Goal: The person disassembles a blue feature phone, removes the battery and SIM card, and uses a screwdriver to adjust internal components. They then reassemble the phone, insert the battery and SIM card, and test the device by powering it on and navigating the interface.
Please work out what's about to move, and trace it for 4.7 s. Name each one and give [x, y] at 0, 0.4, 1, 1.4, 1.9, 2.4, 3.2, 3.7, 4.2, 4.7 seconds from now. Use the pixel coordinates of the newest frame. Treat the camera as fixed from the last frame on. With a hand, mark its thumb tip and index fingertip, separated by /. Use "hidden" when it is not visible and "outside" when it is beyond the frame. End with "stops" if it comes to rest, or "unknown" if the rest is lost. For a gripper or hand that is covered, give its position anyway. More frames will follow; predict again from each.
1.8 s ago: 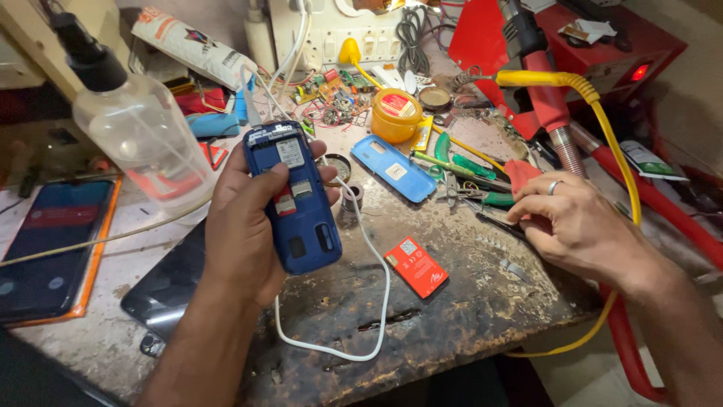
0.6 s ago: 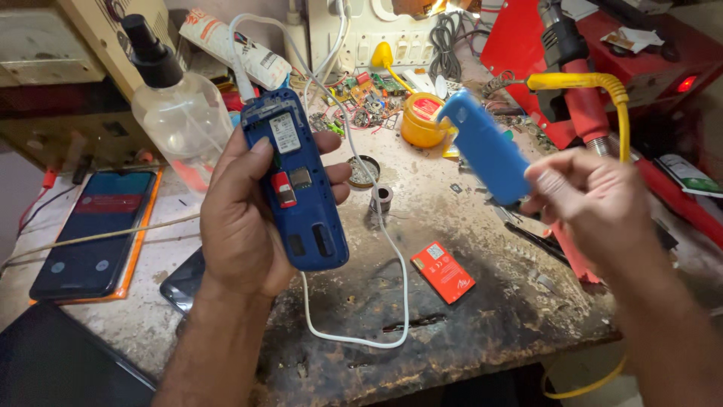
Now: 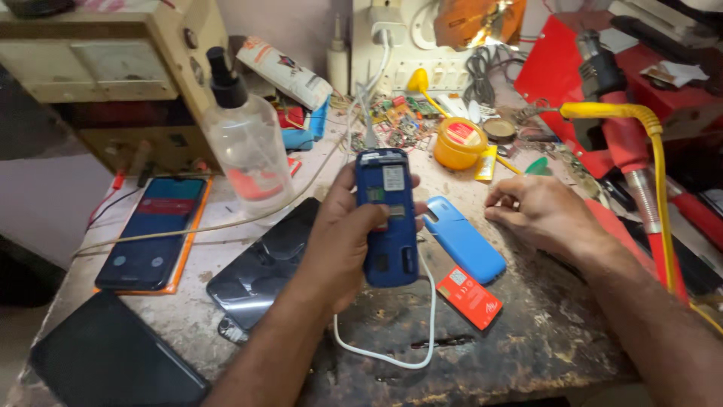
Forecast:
blue feature phone: [387, 217] [399, 224] [401, 227] [405, 233] [403, 229] [404, 245] [400, 240] stops
red phone battery: [469, 298] [469, 298] [469, 298] [469, 298] [469, 298] [469, 298] [492, 274] [479, 214] [417, 215] [402, 214]
left hand: [385, 215]/[391, 162] [391, 221]/[407, 175] [394, 225]/[408, 181] [389, 221]/[406, 189] [388, 221]/[404, 187] [396, 221]/[418, 201] [380, 223]/[406, 199] [379, 217]/[405, 194] [374, 195]/[413, 203] [379, 199]/[401, 197]
right hand: [484, 214]/[487, 204] [430, 203]/[425, 190] [402, 209]/[402, 197] [408, 218]/[393, 201] [427, 235]/[394, 209] [440, 233]/[405, 217] [493, 281]/[496, 248] [506, 221]/[493, 188] [434, 236]/[426, 225] [408, 255]/[397, 230]

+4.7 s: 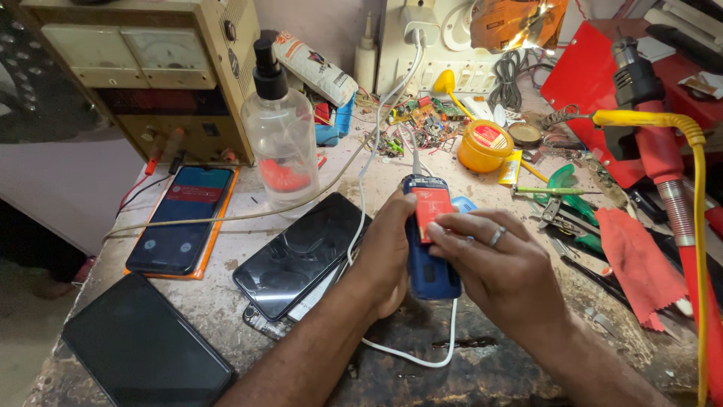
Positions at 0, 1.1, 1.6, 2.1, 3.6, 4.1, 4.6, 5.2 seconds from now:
blue feature phone: [430, 237] [439, 245] [457, 263] [479, 236] [474, 227] [456, 203] [444, 213] [444, 213]
blue phone back cover: [463, 206] [511, 230] [460, 264] [481, 237] [475, 230] [457, 203] [445, 214] hidden
white charging cable: [443, 363] [442, 371] [430, 393] [434, 394] [436, 393] [439, 394] [437, 393] [389, 402]
left hand: [412, 197]/[435, 196] [400, 175]/[447, 192] [466, 244]/[484, 215] [478, 265]/[486, 201] [468, 234]/[465, 210] [430, 193]/[437, 178] [412, 180]/[439, 181] [405, 175]/[402, 140]
right hand: [443, 255]/[433, 228] [535, 264]/[530, 211] [501, 268]/[458, 236] [534, 218]/[511, 202] [533, 213]/[512, 200] [499, 237]/[554, 182] [455, 232]/[447, 193] [452, 241]/[439, 228]

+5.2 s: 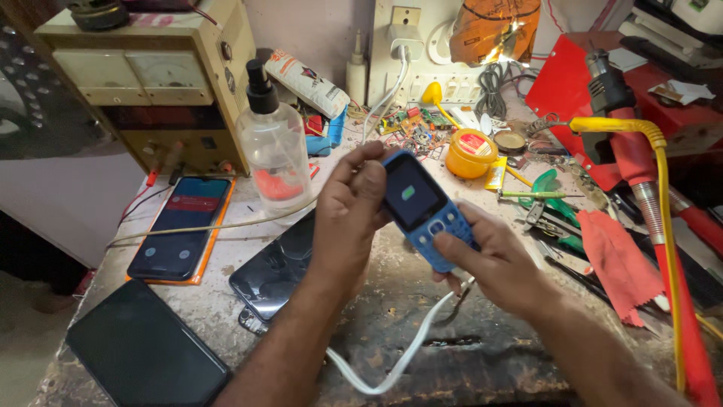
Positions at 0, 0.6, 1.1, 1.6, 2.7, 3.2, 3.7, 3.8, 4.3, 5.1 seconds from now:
blue feature phone: [427, 211] [421, 229] [410, 236] [420, 221] [427, 245] [411, 285] [404, 267] [411, 257] [419, 213] [430, 209]
white charging cable: [378, 389] [395, 330] [394, 330] [394, 325] [393, 319] [392, 346] [384, 337] [387, 336] stops
left hand: [389, 176]/[386, 145] [420, 206]/[415, 189] [416, 203]/[397, 183] [403, 197]/[411, 176] [417, 215]/[423, 205] [406, 262]/[405, 238] [400, 241]/[398, 220] [405, 229]/[404, 203] [402, 199]/[392, 158] [414, 217]/[414, 183]
right hand: [436, 238]/[424, 227] [416, 285]/[416, 242] [401, 289]/[411, 250] [403, 291]/[407, 228] [455, 189]/[436, 208] [442, 250]/[437, 214] [427, 213]/[433, 207] [431, 202]/[436, 194] [442, 233]/[420, 216] [449, 229]/[432, 222]

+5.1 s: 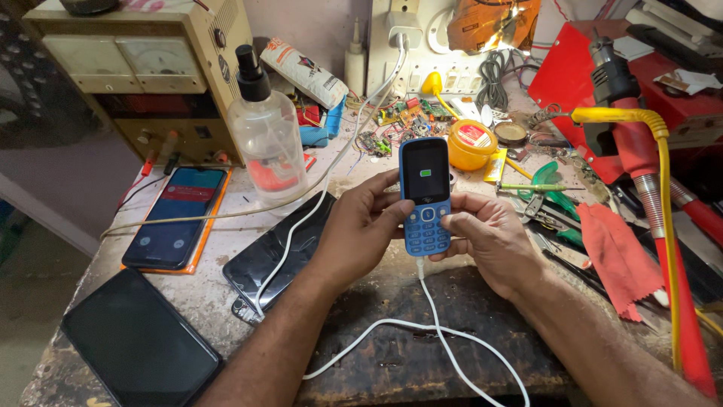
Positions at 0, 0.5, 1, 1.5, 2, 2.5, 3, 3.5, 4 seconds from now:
blue feature phone: [426, 197] [427, 198] [427, 199] [428, 198] [426, 198] [425, 200] [426, 200] [402, 223] [404, 234]
thin yellow-green screwdriver: [533, 187] [533, 187] [533, 187] [533, 187] [533, 187] [533, 187] [533, 187] [533, 187] [561, 221]
left hand: [409, 205]/[410, 170] [410, 205]/[408, 171] [409, 207]/[408, 173] [410, 207]/[409, 172] [408, 207]/[407, 173] [409, 208]/[410, 174] [409, 208]/[410, 173] [391, 214]/[387, 199] [397, 225]/[377, 209]
right hand: [445, 218]/[428, 210] [444, 217]/[429, 211] [446, 218]/[430, 212] [446, 218]/[430, 212] [446, 218]/[429, 213] [446, 220]/[431, 215] [446, 219]/[431, 214] [503, 176]/[502, 161] [570, 230]/[562, 205]

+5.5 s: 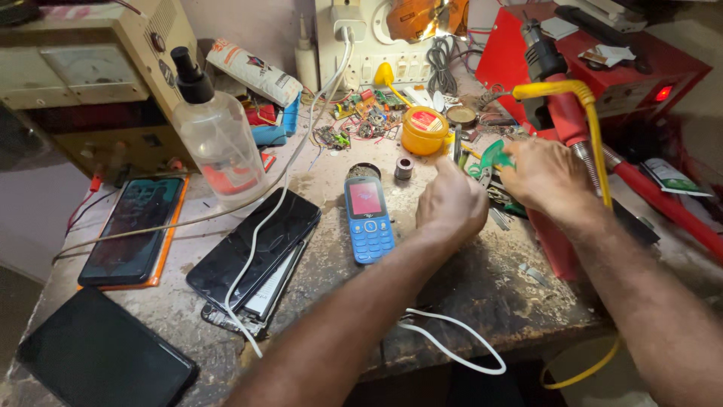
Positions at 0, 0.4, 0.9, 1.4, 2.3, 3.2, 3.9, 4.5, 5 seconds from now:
red cloth: [556, 243] [556, 243] [556, 243] [540, 205] [552, 215] [512, 192] [442, 197] hidden hidden
green-handled screwdriver: [500, 159] [487, 167] [472, 215] [466, 209] [452, 193] stops
thin yellow-green screwdriver: [458, 147] [454, 156] [448, 167] [452, 148] [499, 196] stops
white and orange toothbrush: hidden hidden hidden hidden hidden hidden [543, 142] [500, 161] [500, 161]
small red-handled tool: hidden hidden hidden hidden hidden hidden hidden [535, 263] [487, 187]
left hand: [466, 180]/[452, 180] [469, 160]/[475, 162] [463, 170]/[464, 176] [469, 198]/[434, 159] [524, 317]/[528, 296] [515, 218]/[503, 167] [459, 186]/[448, 216] [473, 224]/[447, 204] [467, 221]/[460, 210]
right hand: [503, 168]/[504, 151] [486, 175]/[504, 165] [486, 207]/[501, 177] [532, 209]/[539, 186] [552, 260]/[557, 243] [550, 196]/[522, 186] [554, 184]/[554, 178] [533, 277]/[533, 256] [490, 204]/[500, 165]

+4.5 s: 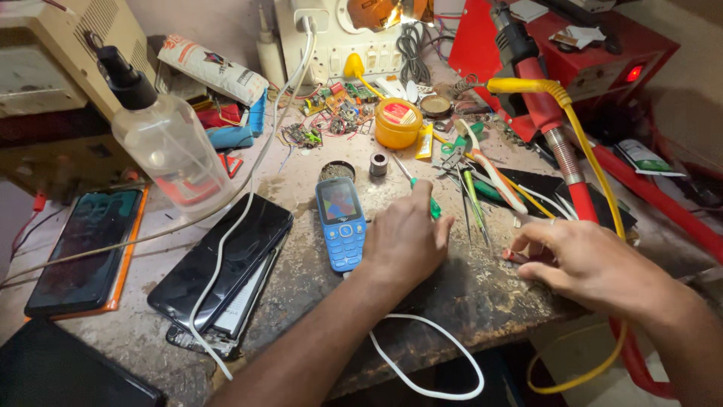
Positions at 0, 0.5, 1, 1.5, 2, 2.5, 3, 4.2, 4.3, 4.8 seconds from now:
blue feature phone: [343, 224] [343, 224] [343, 224] [343, 224] [343, 224] [343, 224] [342, 221] [380, 151] stops
white charging cable: [391, 315] [391, 315] [391, 315] [391, 315] [391, 315] [391, 315] [391, 315] [312, 304] stops
red cloth: hidden hidden hidden [409, 170] [407, 206] [409, 188] [464, 150] stops
thin yellow-green screwdriver: [472, 194] [472, 194] [433, 192] [441, 189] [449, 186] [449, 186] [449, 186] hidden hidden hidden
small red-handled tool: [515, 256] [465, 179] [437, 192] [413, 164] [414, 168] [414, 168] [414, 168] hidden hidden hidden
left hand: [451, 221]/[424, 201] [445, 217]/[438, 206] [439, 214]/[414, 187] [439, 225]/[461, 157] [394, 143]/[386, 146] [308, 162]/[298, 164] [310, 174]/[299, 174] [362, 191]/[352, 122] stops
right hand: [513, 271]/[513, 249] [467, 198]/[476, 157] [462, 177]/[463, 155] [474, 198]/[472, 185] [459, 205]/[460, 192] [422, 194]/[418, 186] [354, 233]/[389, 189] [403, 173]/[385, 138] stops

